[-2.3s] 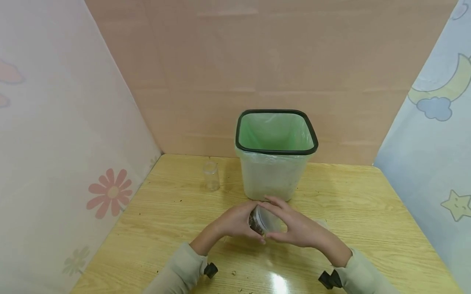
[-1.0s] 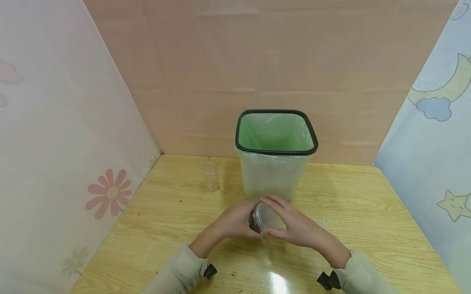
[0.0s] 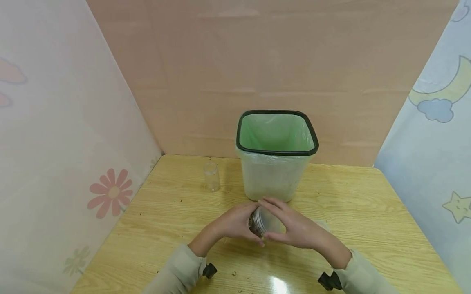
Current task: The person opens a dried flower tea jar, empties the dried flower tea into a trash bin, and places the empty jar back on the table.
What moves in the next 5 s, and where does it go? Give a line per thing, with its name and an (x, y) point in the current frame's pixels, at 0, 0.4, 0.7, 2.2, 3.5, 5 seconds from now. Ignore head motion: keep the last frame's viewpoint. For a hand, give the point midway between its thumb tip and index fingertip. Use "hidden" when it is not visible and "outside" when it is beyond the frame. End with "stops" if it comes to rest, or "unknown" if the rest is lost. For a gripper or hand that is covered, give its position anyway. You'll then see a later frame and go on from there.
clear jar of dried flower tea: (257, 221) (259, 219) (259, 219) (258, 221) (254, 219) (246, 212)
round translucent jar lid: (269, 220) (271, 215) (271, 216) (271, 219) (276, 218) (283, 222)
left hand: (271, 226) (270, 223) (270, 223) (270, 225) (265, 226) (254, 217)
right hand: (266, 221) (268, 214) (267, 216) (266, 220) (272, 219) (282, 224)

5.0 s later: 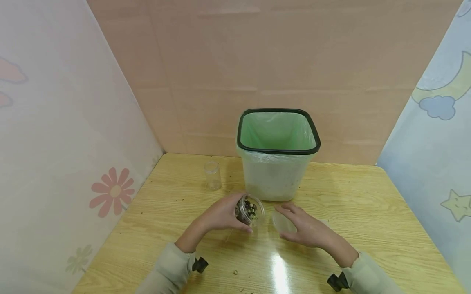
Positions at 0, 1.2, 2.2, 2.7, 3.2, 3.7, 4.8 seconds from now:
clear jar of dried flower tea: (247, 211) (245, 200) (241, 191) (239, 184) (238, 178) (238, 172) (236, 157)
round translucent jar lid: (284, 221) (287, 226) (290, 227) stops
left hand: (255, 216) (251, 204) (249, 194) (247, 189) (246, 183) (245, 176) (244, 160)
right hand: (283, 224) (284, 228) (287, 229) (288, 230) (287, 230) (287, 231) (293, 208)

